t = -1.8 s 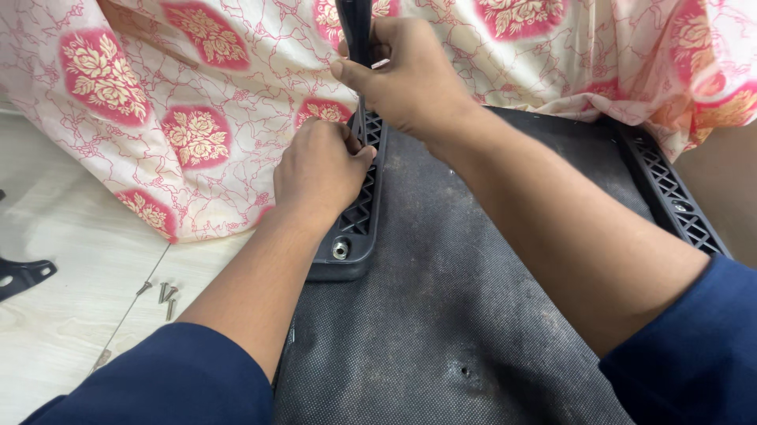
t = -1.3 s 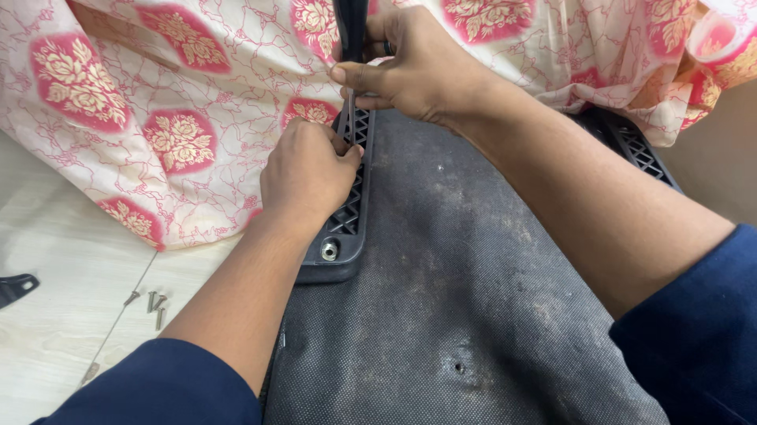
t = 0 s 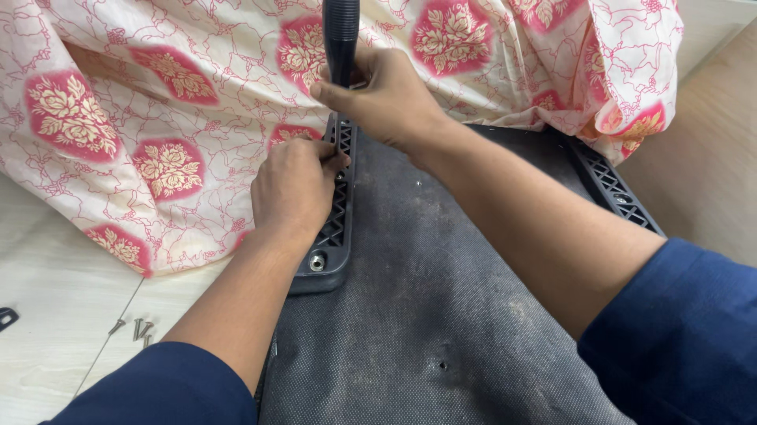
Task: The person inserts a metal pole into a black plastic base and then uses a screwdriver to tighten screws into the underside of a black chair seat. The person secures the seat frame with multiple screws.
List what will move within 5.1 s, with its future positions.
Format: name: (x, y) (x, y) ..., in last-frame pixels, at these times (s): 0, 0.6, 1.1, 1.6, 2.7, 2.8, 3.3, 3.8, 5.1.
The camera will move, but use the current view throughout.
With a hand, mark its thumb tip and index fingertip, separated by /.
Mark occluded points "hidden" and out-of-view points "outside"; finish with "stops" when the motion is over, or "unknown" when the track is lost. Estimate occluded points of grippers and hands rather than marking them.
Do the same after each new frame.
black-handled screwdriver: (339, 68) (335, 70) (333, 56) (330, 61) (360, 66) (359, 66) (313, 72) (353, 59) (347, 70)
left hand: (344, 157)/(337, 158) (343, 157)/(338, 164) (339, 155)/(336, 156) (337, 162)/(332, 162) (355, 183)/(349, 198) (353, 183)/(349, 198) (352, 184)/(348, 194) (349, 179)/(346, 193) (344, 181)/(341, 194)
right hand: (310, 89)/(323, 79) (318, 92)/(336, 88) (311, 84)/(348, 81) (324, 76)/(324, 66) (340, 88)/(358, 85) (337, 86)/(352, 85) (296, 96)/(316, 88) (325, 72)/(352, 80) (337, 50)/outside

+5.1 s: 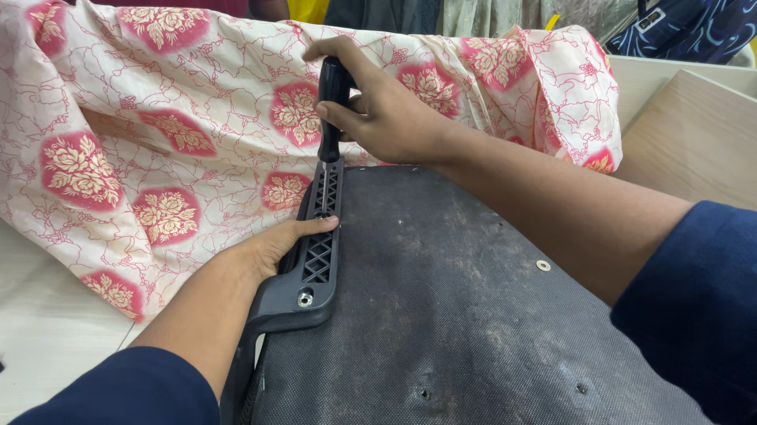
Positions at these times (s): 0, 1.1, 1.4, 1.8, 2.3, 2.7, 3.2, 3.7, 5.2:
black-handled screwdriver: (331, 125) (331, 121) (345, 121) (355, 123) (347, 125) (352, 128) (365, 132) (347, 135) (357, 140)
right hand: (321, 109)/(311, 59) (325, 132)/(313, 67) (334, 128)/(344, 65) (344, 103)/(358, 85) (342, 134)/(343, 101) (346, 135)/(356, 109) (361, 131)/(378, 115) (353, 153)/(355, 121) (362, 155)/(358, 120)

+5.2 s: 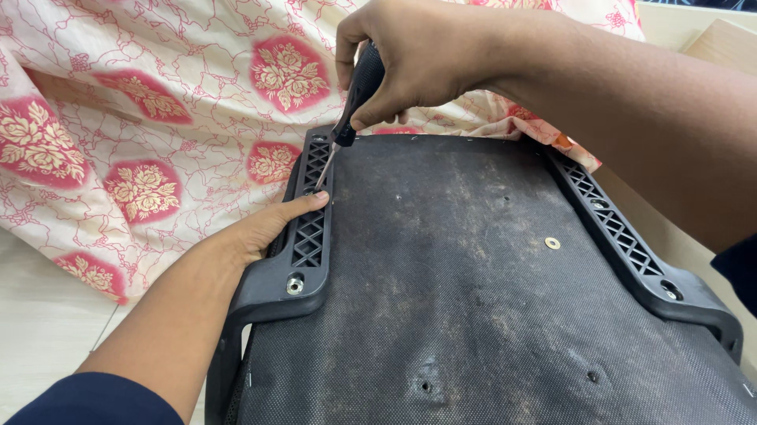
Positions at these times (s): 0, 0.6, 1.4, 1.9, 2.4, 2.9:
right hand: (360, 125)/(356, 83) (365, 121)/(373, 86) (364, 108)/(376, 82) (363, 103)/(406, 97) (353, 94)/(351, 59) (352, 102)/(359, 70)

